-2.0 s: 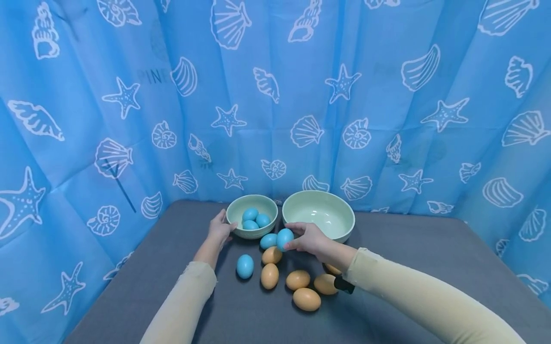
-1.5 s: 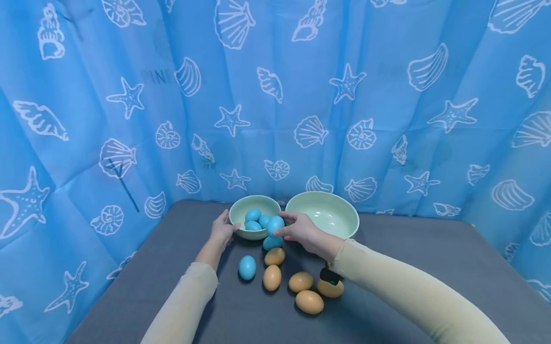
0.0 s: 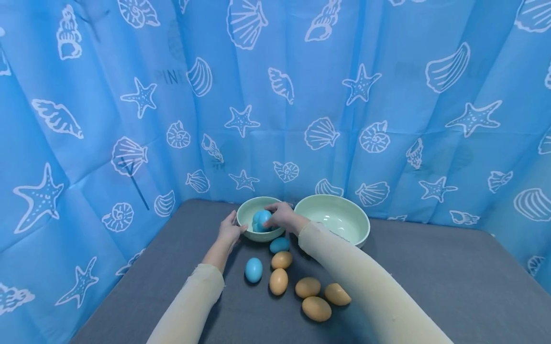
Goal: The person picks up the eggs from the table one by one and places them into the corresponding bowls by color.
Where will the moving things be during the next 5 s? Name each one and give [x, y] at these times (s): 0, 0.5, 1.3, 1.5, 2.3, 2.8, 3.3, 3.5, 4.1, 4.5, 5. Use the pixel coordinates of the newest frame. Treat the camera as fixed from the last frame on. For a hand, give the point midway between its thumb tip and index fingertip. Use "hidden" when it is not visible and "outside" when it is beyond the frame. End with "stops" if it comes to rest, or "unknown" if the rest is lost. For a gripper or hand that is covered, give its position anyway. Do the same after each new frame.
right hand: [269, 216] [268, 216] [263, 225] [262, 225] [282, 228] [289, 234] [288, 236] [287, 238] [284, 242] [283, 241] [286, 231]

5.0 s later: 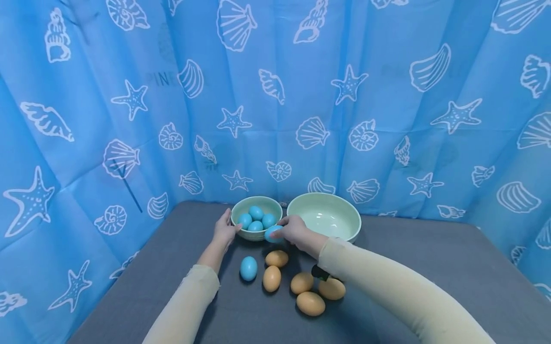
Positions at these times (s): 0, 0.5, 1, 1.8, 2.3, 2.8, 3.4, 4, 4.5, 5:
blue egg: [274, 234] [268, 221] [265, 219] [263, 222] [261, 223] [261, 225] [266, 223] stops
right hand: [279, 229] [273, 216] [271, 214] [267, 219] [265, 221] [264, 223] [268, 219] [266, 226] [254, 255] [250, 266]

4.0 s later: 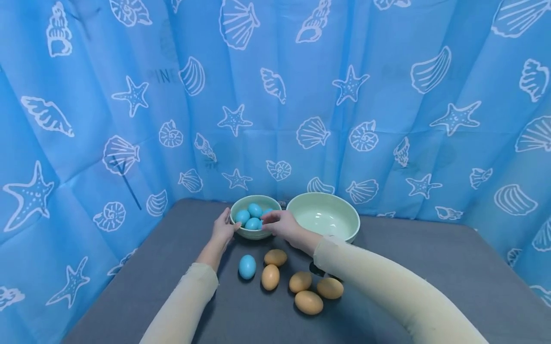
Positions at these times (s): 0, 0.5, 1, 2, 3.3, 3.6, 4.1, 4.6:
blue egg: [247, 267] [247, 267] [247, 267] [253, 249] [264, 218] [266, 211] [263, 208] [257, 209]
right hand: [266, 224] [253, 253] [249, 264] [256, 248] [268, 217] [270, 208] [267, 205] [264, 206]

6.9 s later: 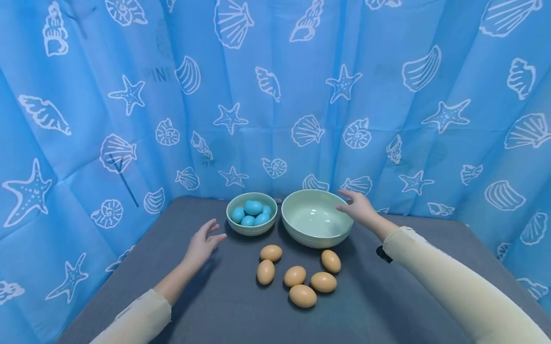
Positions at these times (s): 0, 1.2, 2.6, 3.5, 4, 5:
brown egg: [265, 272] [265, 272] [265, 271] [269, 266] [281, 245] [301, 210]
left hand: [225, 227] [251, 259] [272, 269] [276, 264] [287, 241] [307, 207]
right hand: [343, 198] [363, 210] [358, 211] stops

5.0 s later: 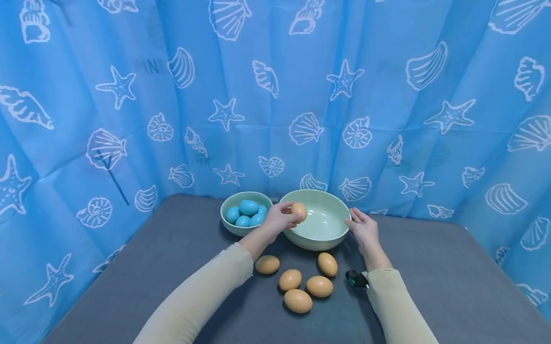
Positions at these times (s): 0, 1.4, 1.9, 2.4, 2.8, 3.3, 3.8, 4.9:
left hand: [304, 209] [315, 217] [316, 220] [314, 219] [311, 205] [302, 202] [285, 215] [273, 262]

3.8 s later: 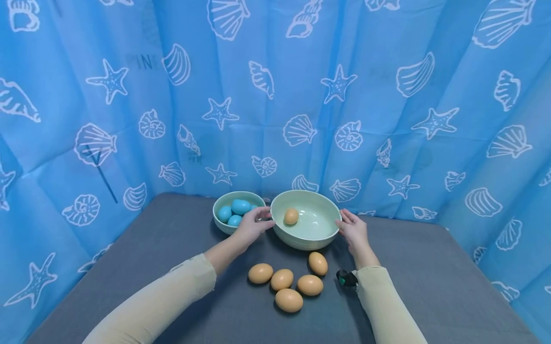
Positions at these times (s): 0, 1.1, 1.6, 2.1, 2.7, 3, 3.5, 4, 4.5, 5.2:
brown egg: [260, 273] [260, 273] [261, 273] [262, 270] [269, 249] [274, 240] [285, 220] [300, 217] [305, 225] [307, 231]
left hand: [278, 214] [266, 261] [269, 270] [270, 270] [276, 249] [283, 238] [293, 219] [307, 216] [311, 227] [311, 231]

